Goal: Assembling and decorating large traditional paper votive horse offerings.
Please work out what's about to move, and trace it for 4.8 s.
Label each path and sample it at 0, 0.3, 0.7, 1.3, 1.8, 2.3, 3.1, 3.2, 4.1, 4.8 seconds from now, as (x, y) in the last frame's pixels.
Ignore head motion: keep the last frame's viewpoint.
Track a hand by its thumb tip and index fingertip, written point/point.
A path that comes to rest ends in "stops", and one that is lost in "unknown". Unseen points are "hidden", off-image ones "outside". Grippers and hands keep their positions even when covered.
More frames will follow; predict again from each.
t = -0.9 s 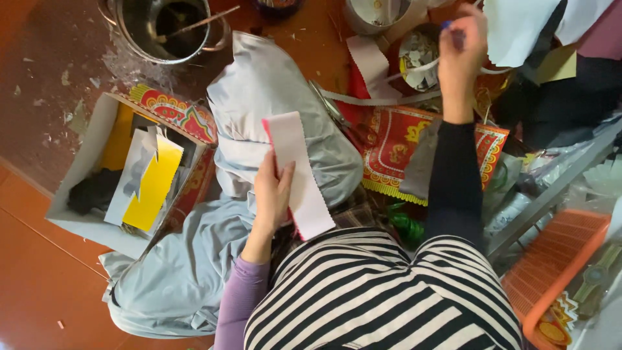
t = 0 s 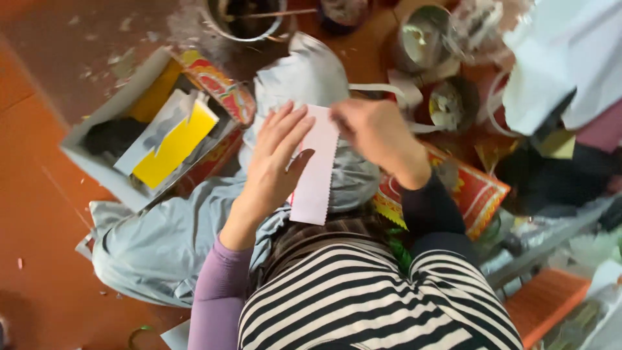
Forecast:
white and red serrated paper stack: (315, 165) (314, 165) (314, 165) (314, 165) (314, 165) (314, 165) (178, 126) (146, 128) (155, 133) (155, 133)
blue and white paper strips: (426, 78) (408, 83) (398, 63) (381, 26) (175, 123) (168, 121) (132, 133) stops
curled red and white paper strip: (389, 93) (389, 93) (389, 93) (389, 93) (389, 93) (389, 93) (389, 93) (389, 93) (394, 73) (262, 80)
left hand: (307, 151)/(306, 119) (257, 161)/(255, 145) (255, 166)/(255, 152) (248, 164)/(240, 142) (228, 171)/(187, 129) (156, 158)/(142, 139) (150, 180)/(146, 169) (117, 177)/(105, 162) (118, 160)/(105, 148) (291, 129)/(270, 76)
right hand: (342, 117)/(340, 108) (395, 78)/(398, 75) (363, 42)/(365, 45) (380, 21)/(381, 27) (152, 114)/(150, 111) (272, 93)/(266, 75) (209, 85)/(216, 75) (191, 92)/(194, 76) (417, 66)/(416, 60) (316, 107)/(298, 94)

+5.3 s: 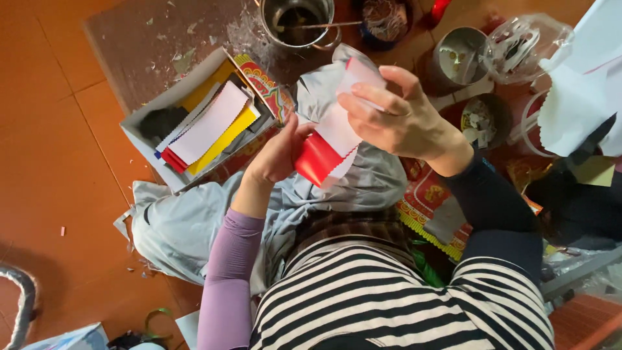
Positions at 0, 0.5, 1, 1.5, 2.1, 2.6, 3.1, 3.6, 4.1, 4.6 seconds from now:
curled red and white paper strip: (337, 126) (341, 137) (197, 168) (104, 249) (145, 190) (134, 256) (134, 256) (134, 256) hidden hidden
creased white paper sheet: (190, 329) (190, 329) (190, 329) (190, 329) (190, 329) (190, 329) outside outside outside (189, 128)
left hand: (302, 122)/(325, 130) (305, 132)/(310, 122) (277, 170)/(279, 155) (241, 157)/(227, 141) (169, 152)/(161, 145) (129, 174)/(114, 172) outside outside (32, 258)/(41, 261) (172, 141)/(151, 137)
right hand: (353, 114)/(354, 118) (337, 171)/(327, 180) (301, 152)/(292, 124) (238, 135)/(242, 134) (247, 106)/(241, 100) (249, 120)/(243, 114) (261, 143)/(259, 139) (260, 150)/(257, 144) (262, 151)/(256, 144) (251, 130)/(238, 118)

